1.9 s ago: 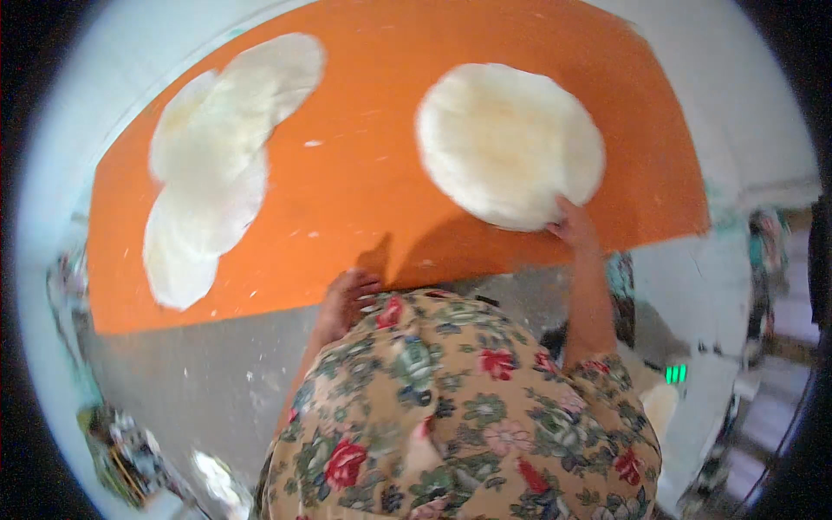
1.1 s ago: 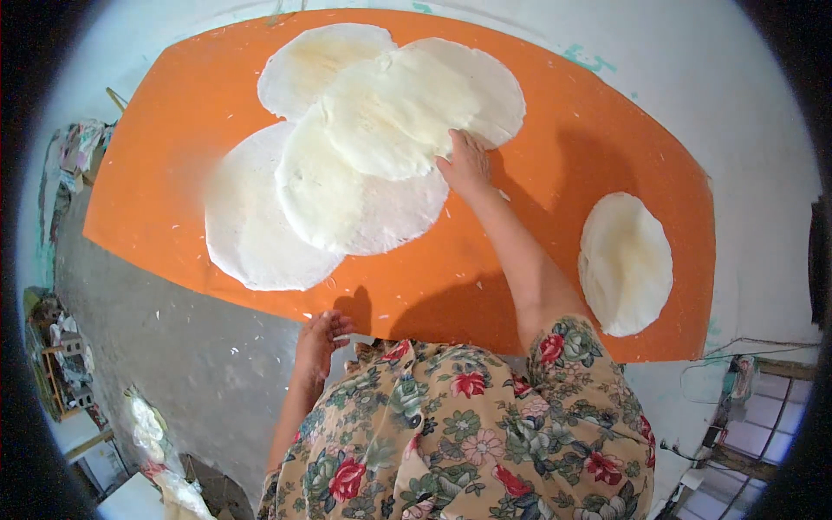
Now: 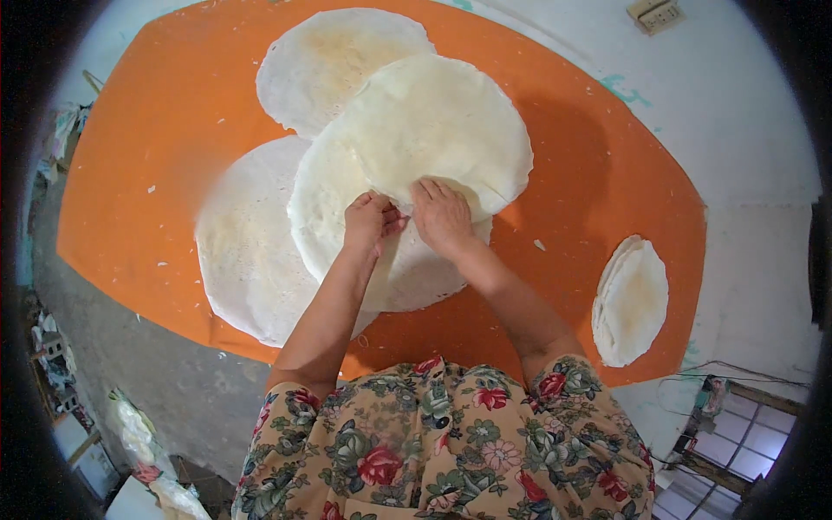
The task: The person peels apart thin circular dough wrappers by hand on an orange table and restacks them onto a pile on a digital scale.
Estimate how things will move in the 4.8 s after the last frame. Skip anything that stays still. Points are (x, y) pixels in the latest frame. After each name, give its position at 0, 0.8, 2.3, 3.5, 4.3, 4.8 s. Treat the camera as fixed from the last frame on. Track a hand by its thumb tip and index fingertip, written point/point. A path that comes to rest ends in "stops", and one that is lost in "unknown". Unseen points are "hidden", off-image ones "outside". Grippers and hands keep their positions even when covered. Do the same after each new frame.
stack of round dough wrappers: (630, 300) (630, 300) (630, 300) (630, 300) (546, 269) (592, 284)
round pale dough wrapper: (377, 221) (360, 259) (407, 253) (686, 237) (556, 270) hidden
round cream dough wrapper: (439, 134) (394, 209) (686, 321) (559, 283) hidden hidden
round thin dough wrapper: (455, 127) (397, 216) (671, 284) (562, 286) hidden hidden
left hand: (384, 194)/(385, 200) (332, 278)/(332, 280) (329, 263)/(333, 249) (668, 149)/(688, 112) (492, 257)/(485, 261) (320, 328)/(325, 339)
right hand: (422, 209)/(418, 191) (393, 280)/(387, 255) (696, 297)/(689, 280) (545, 328)/(531, 325) (557, 339)/(537, 336) (511, 283)/(502, 286)

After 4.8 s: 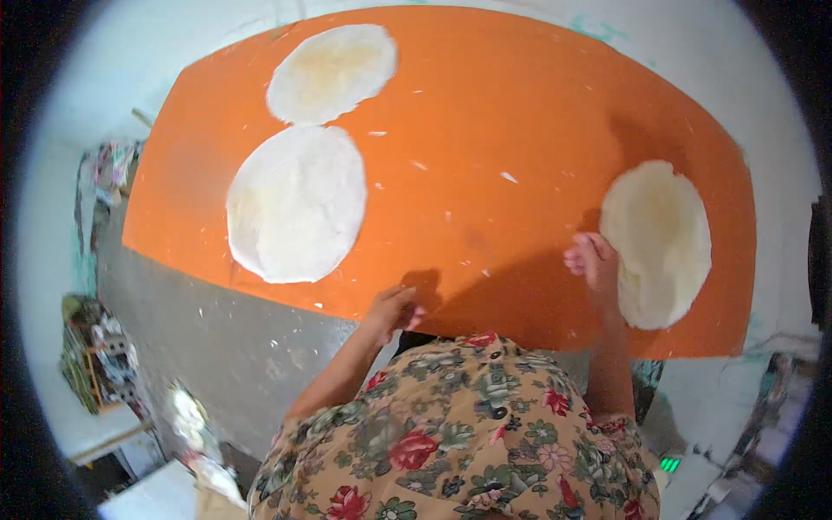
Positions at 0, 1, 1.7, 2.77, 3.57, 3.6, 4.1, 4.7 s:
stack of round dough wrappers: (655, 244) (655, 244) (655, 244) (655, 244) (655, 244) (655, 244) (706, 295) (675, 270)
round wrapper with golden center: (331, 74) (300, 67) (296, 200) (381, 178) (543, 205) (541, 207) (531, 210) (583, 236)
round white dough wrapper: (296, 203) (274, 205) (278, 208) (382, 183) (557, 218) (555, 220) (548, 223) hidden
left hand: (407, 286)/(411, 296) (298, 277)/(304, 274) (273, 275)/(293, 258) (324, 143)/(327, 133) (484, 223)/(485, 216) (482, 227)/(485, 221) (460, 243)/(462, 239) (625, 287)/(616, 285)
right hand: (580, 236)/(573, 240) (332, 61)/(336, 63) (360, 227)/(363, 228) (545, 308)/(536, 313) (647, 356)/(639, 357) (648, 356)/(640, 357) (661, 321)/(673, 309) (618, 312)/(641, 286)

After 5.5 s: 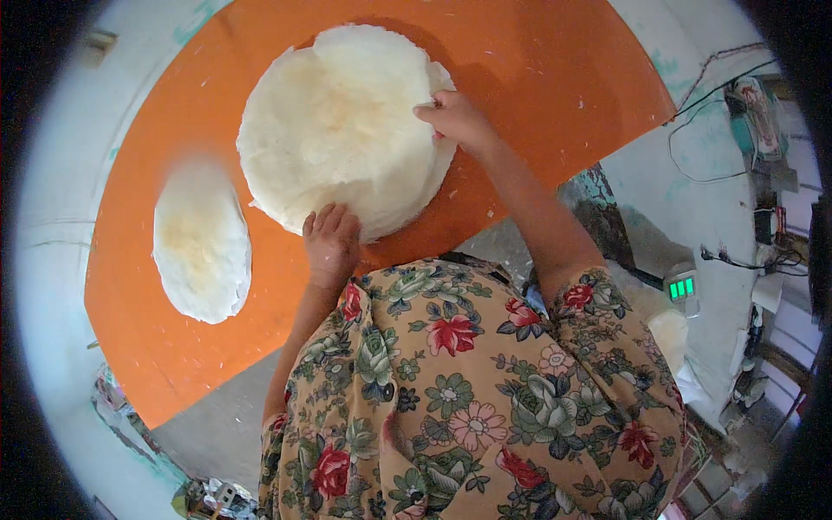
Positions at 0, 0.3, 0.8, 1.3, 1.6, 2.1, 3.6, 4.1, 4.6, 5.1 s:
stack of round dough wrappers: (346, 133) (344, 128) (348, 127) (348, 124) (346, 133) (343, 133) (331, 128) (360, 163) (522, 207) (702, 357)
left hand: (362, 231)/(350, 207) (352, 235)/(339, 209) (307, 211)/(303, 203) (303, 209)/(301, 201) (341, 239)/(330, 220) (283, 203)/(286, 203) (267, 176)/(265, 168) (268, 195)/(285, 188) (428, 145)/(444, 141) (716, 326)/(716, 310)
right hand: (422, 106)/(429, 101) (403, 103)/(405, 110) (443, 119)/(440, 127) (422, 131)/(405, 142) (423, 150)/(425, 143) (428, 83)/(444, 64) (465, 132)/(446, 133) (462, 158)/(444, 154) (607, 242)/(601, 233) (708, 415)/(708, 404)

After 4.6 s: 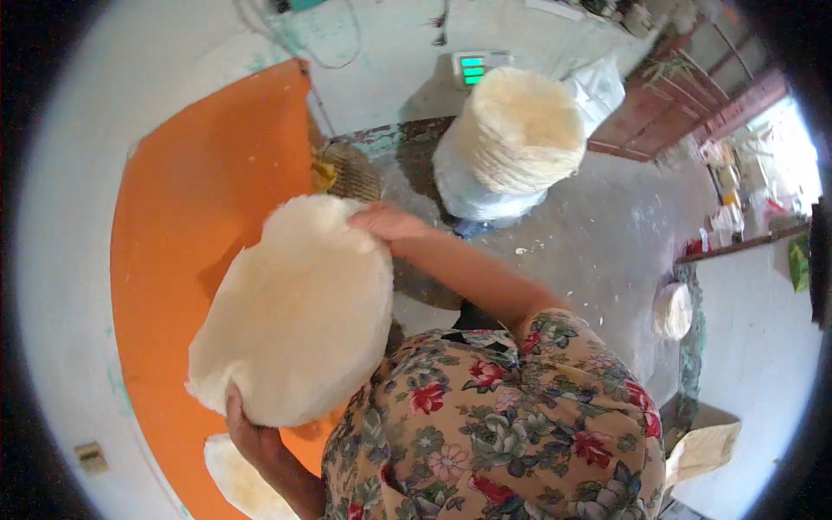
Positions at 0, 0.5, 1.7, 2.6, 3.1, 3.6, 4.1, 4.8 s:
stack of round dough wrappers: (294, 312) (521, 83) (522, 121) stops
torn dough wrapper: hidden hidden (515, 121) (515, 121) (510, 124) (497, 96) (461, 113) (325, 145)
left hand: (225, 390)/(233, 369) (470, 77)/(459, 71) (417, 142)/(425, 160) (418, 138)/(427, 154) (467, 125)/(476, 141) (485, 81)/(486, 92) (410, 99)/(414, 102) (286, 141)/(296, 134)
right hand: (347, 224)/(343, 225) (600, 70)/(589, 70) (609, 165)/(606, 176) (526, 153)/(530, 132) (529, 137)/(528, 137) (538, 128)/(526, 112) (559, 130)/(539, 107) (493, 172)/(476, 162)

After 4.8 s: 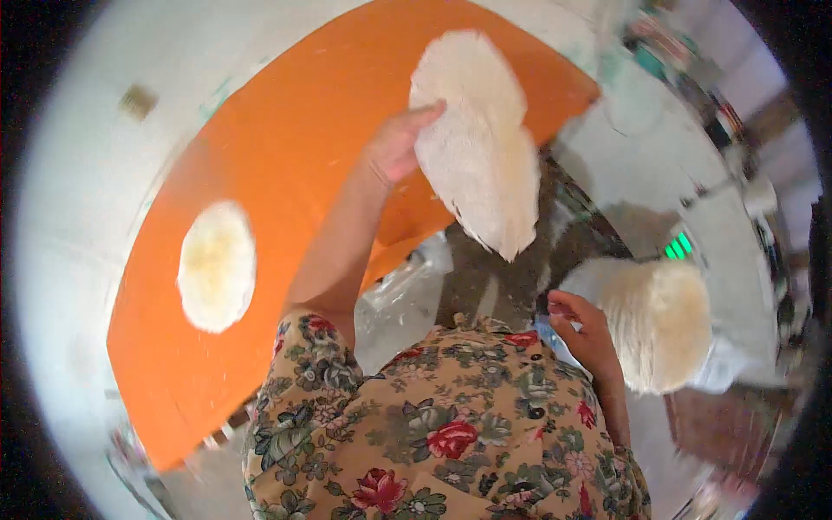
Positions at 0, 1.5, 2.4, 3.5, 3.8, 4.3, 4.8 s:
left hand: (437, 108)/(455, 112) (671, 306)/(674, 283) (596, 274)/(582, 238) (611, 268)/(609, 229) (617, 204)/(602, 194) (633, 218)/(617, 208) (636, 273)/(647, 243)
right hand: (551, 320)/(554, 296) (679, 373)/(684, 370) (659, 326)/(669, 333) (663, 300)/(682, 291) (674, 346)/(671, 351) (659, 341)/(649, 343) (655, 331)/(676, 335)

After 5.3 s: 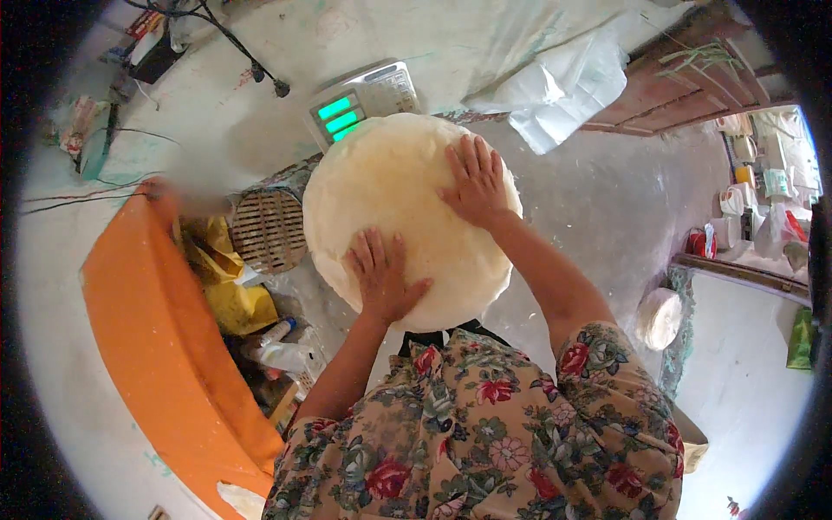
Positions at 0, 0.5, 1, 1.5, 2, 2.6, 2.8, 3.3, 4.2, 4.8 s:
left hand: (425, 281)/(396, 236) (423, 281)/(393, 239) (396, 230)/(378, 185) (390, 213)/(372, 169) (390, 250)/(364, 211) (435, 249)/(413, 207) (439, 251)/(416, 210) (459, 212)/(430, 166) (462, 222)/(424, 172) unknown
right hand: (443, 191)/(452, 149) (439, 200)/(449, 154) (433, 299)/(446, 250) (442, 299)/(451, 253) (543, 230)/(554, 207) (570, 228)/(570, 216) (564, 230)/(565, 218) (509, 220)/(512, 216) (468, 217)/(468, 222) (464, 209)/(466, 208)

